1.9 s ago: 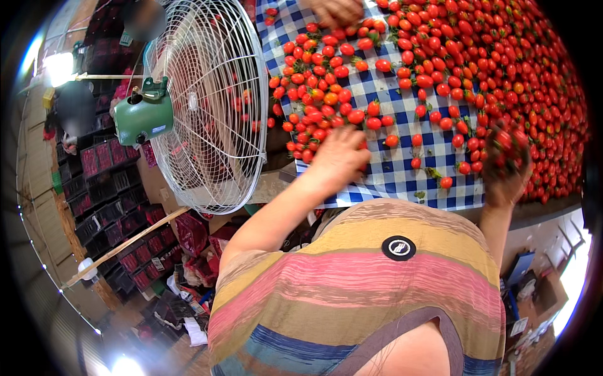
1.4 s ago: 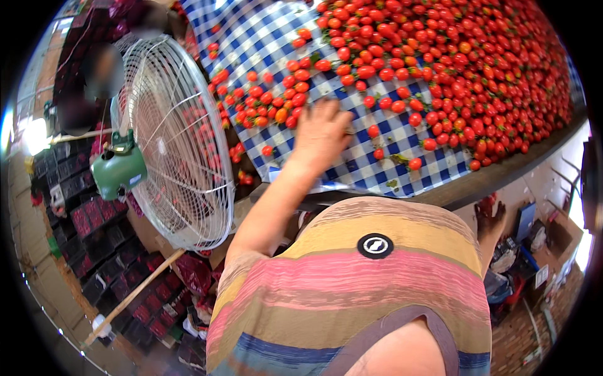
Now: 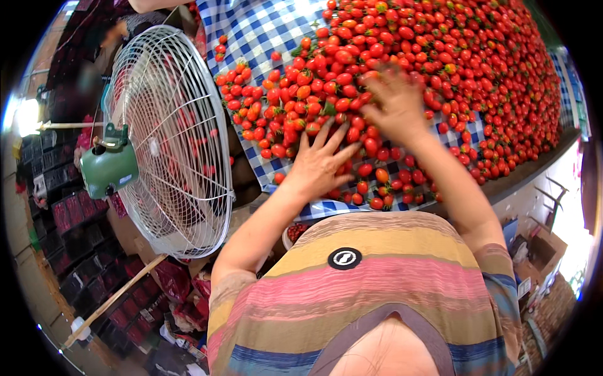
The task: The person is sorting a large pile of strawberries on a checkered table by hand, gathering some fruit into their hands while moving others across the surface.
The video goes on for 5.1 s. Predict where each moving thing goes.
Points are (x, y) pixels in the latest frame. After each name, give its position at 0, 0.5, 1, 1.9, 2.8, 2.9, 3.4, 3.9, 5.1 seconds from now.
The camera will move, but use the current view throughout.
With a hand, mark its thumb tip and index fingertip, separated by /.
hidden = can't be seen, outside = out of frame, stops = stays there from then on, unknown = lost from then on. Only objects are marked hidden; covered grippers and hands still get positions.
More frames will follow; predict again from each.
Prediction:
handful of red cherry tomatoes: hidden hidden hidden (431, 137) (424, 129) (427, 125) (418, 130) (423, 128) hidden
left hand: (351, 177)/(356, 146) (382, 81)/(368, 50) (281, 97)/(272, 79) (376, 120)/(379, 86) (366, 92)/(361, 75) (356, 119)/(358, 106) (364, 77)/(365, 59) (425, 105)/(419, 84) (430, 167)/(439, 150)
right hand: (368, 106)/(364, 78) (387, 113)/(387, 78) (434, 193)/(425, 152) (439, 117)/(425, 111) (445, 110)/(423, 99) (450, 112)/(428, 99) (437, 113)/(410, 105) (440, 109)/(417, 99) (486, 178)/(476, 163)

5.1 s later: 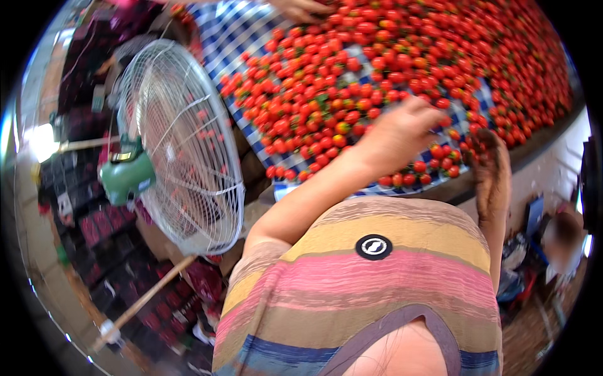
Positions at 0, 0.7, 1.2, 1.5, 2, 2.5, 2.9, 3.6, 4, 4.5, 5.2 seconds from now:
left hand: (434, 139)/(441, 119) (346, 115)/(345, 92) (409, 188)/(416, 185) (300, 169)/(306, 149) (297, 157)/(288, 147) (345, 104)/(329, 71) (326, 89)/(302, 57) (366, 157)/(371, 149) (291, 146)/(267, 117) (316, 124)/(307, 107) (306, 84)/(282, 68)
right hand: (499, 147)/(487, 131) (426, 81)/(411, 82) (438, 75)/(422, 74) (434, 76)/(419, 75) (434, 77)/(421, 75) (433, 79)/(420, 77) (433, 81)/(419, 80) (431, 79)/(418, 78) (430, 81)/(416, 80) (433, 79)/(420, 78) (429, 82)/(416, 81)

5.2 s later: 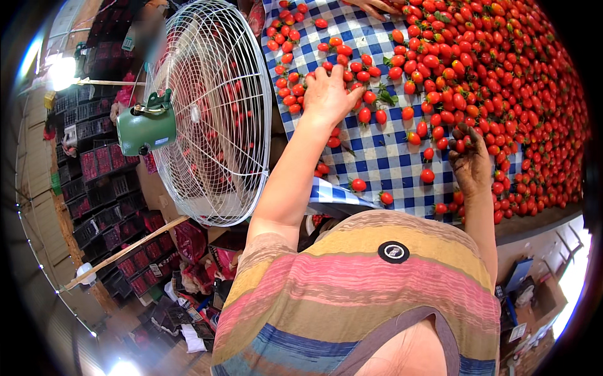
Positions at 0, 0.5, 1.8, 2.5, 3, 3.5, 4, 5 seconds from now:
small handful of red cherry tomatoes: (462, 145) (448, 147) hidden hidden hidden hidden hidden hidden
left hand: (359, 91)/(338, 66) (347, 83)/(344, 68) (458, 213)/(471, 211) (381, 107)/(366, 73) (348, 205)/(348, 184) (425, 195)/(445, 180) (364, 88)/(345, 57) (385, 162)/(389, 146)
right hand: (473, 130)/(461, 124) (459, 131)/(446, 128) (517, 261)/(522, 258) (456, 88)/(472, 67) (489, 219)/(501, 179) (493, 120)/(505, 102) (443, 151)/(445, 138) (454, 152)/(444, 140)

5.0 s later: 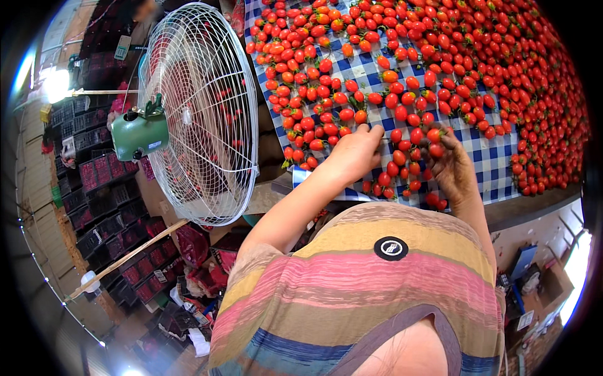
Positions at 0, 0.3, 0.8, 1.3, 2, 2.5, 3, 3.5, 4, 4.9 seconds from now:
handful of red cherry tomatoes: (434, 143) (420, 152) (444, 139) (429, 143) (495, 127) (508, 249) hidden hidden hidden hidden
handful of red cherry tomatoes: hidden hidden hidden hidden hidden hidden (476, 155) (485, 134) (474, 129) (439, 136)
left hand: (374, 151)/(378, 134) (397, 117)/(385, 95) (346, 111)/(342, 96) (359, 105)/(354, 88) (378, 94)/(388, 83) (436, 137)/(449, 129) (465, 154)/(479, 135) (397, 200)/(402, 192) (322, 68)/(321, 57) (377, 43)/(366, 30)
right hand: (443, 135)/(433, 124) (436, 126)/(410, 125) (464, 122)/(437, 114) (449, 125)/(423, 118) (516, 128)/(505, 109) (519, 251)/(520, 239) (499, 155)/(488, 138) (495, 118)/(483, 109) (480, 111)/(469, 106) (456, 113)/(433, 110)

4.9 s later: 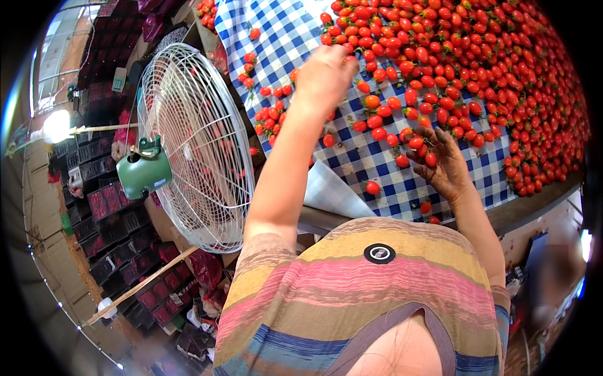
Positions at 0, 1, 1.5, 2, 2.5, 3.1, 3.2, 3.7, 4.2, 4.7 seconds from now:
handful of red cherry tomatoes: (425, 153) (437, 144) (448, 156) (453, 145) (449, 145) (449, 141) (452, 139) (505, 254) hidden hidden
left hand: (354, 67)/(342, 54) (373, 78)/(369, 45) (445, 152)/(462, 137) (368, 55)/(365, 43) (413, 84)/(410, 55) (413, 79)/(404, 66) (420, 85)/(413, 71) (510, 265)/(523, 245) (376, 35)/(376, 29) (347, 131)/(354, 115)
right hand: (440, 128)/(417, 128) (448, 126)/(430, 120) (460, 127)/(438, 117) (472, 127)/(448, 114) (466, 126)/(441, 117) (464, 122)/(444, 112) (471, 123)/(451, 111) (516, 259)/(517, 244) (523, 244)/(528, 231) (432, 113)/(425, 103)

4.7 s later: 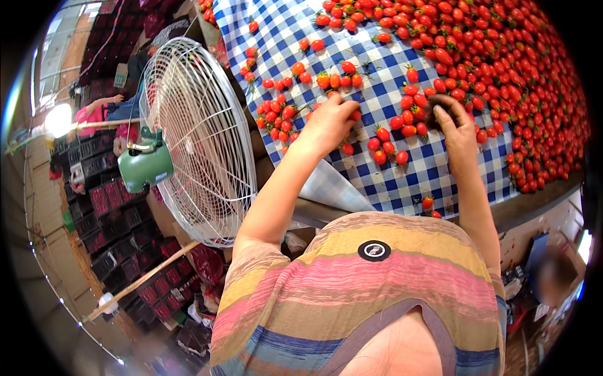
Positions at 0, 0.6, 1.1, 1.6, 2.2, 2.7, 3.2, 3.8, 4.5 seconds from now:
red cherry tomato with stem: hidden (502, 118) (539, 248) hidden hidden hidden hidden hidden hidden
pair of red cherry tomatoes: hidden hidden hidden hidden (268, 48) (275, 43) (485, 162) hidden hidden
left hand: (351, 123)/(358, 108) (435, 125)/(443, 108) (355, 129)/(345, 105) (297, 93)/(283, 80) (272, 55)/(264, 40) (288, 47)/(270, 29) (436, 102)/(435, 78) (392, 141)/(388, 112) (367, 119)/(354, 85)
right hand: (437, 107)/(429, 97) (507, 100)/(497, 89) (546, 246)/(546, 239) (563, 213)/(568, 213) outside (361, 48)/(366, 25) (501, 142)/(485, 131) (545, 221)/(550, 216) (395, 142)/(388, 116)

